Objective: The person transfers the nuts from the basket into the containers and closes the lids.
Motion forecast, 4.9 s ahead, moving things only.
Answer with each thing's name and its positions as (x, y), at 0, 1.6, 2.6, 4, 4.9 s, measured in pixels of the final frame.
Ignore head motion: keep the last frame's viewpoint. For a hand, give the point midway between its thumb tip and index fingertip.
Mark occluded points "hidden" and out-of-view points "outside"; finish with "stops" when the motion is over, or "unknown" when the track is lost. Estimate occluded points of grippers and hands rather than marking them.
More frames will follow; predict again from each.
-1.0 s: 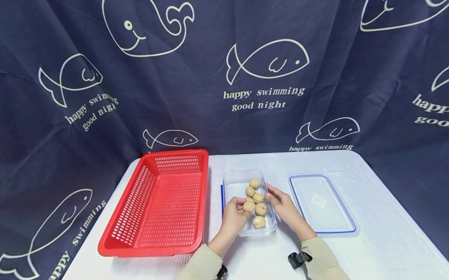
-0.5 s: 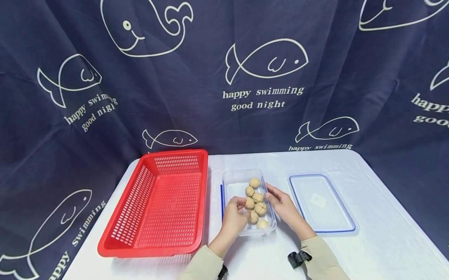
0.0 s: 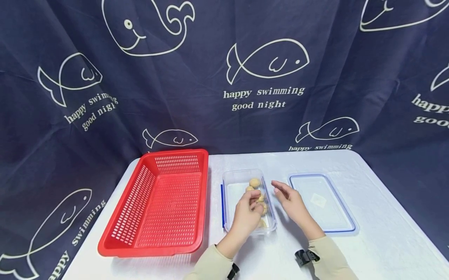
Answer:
clear plastic lid with blue rim: (321, 202) (319, 202) (301, 180) (250, 166) (247, 162)
left hand: (266, 201) (313, 214) (294, 194) (235, 183) (228, 179)

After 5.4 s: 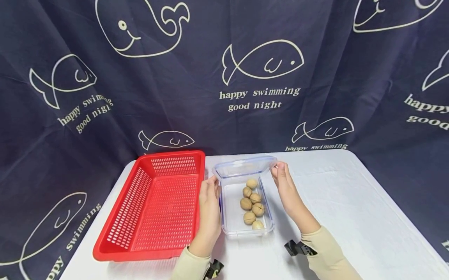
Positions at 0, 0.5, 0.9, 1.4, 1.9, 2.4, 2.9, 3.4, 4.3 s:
clear plastic lid with blue rim: (245, 166) (249, 185) (249, 195) (246, 197) stops
left hand: (219, 181) (224, 187) (228, 196) (231, 196) (228, 196) (224, 199) (223, 204) (227, 204) (226, 200)
right hand: (281, 164) (273, 174) (270, 181) (265, 187) (264, 187) (269, 190) stops

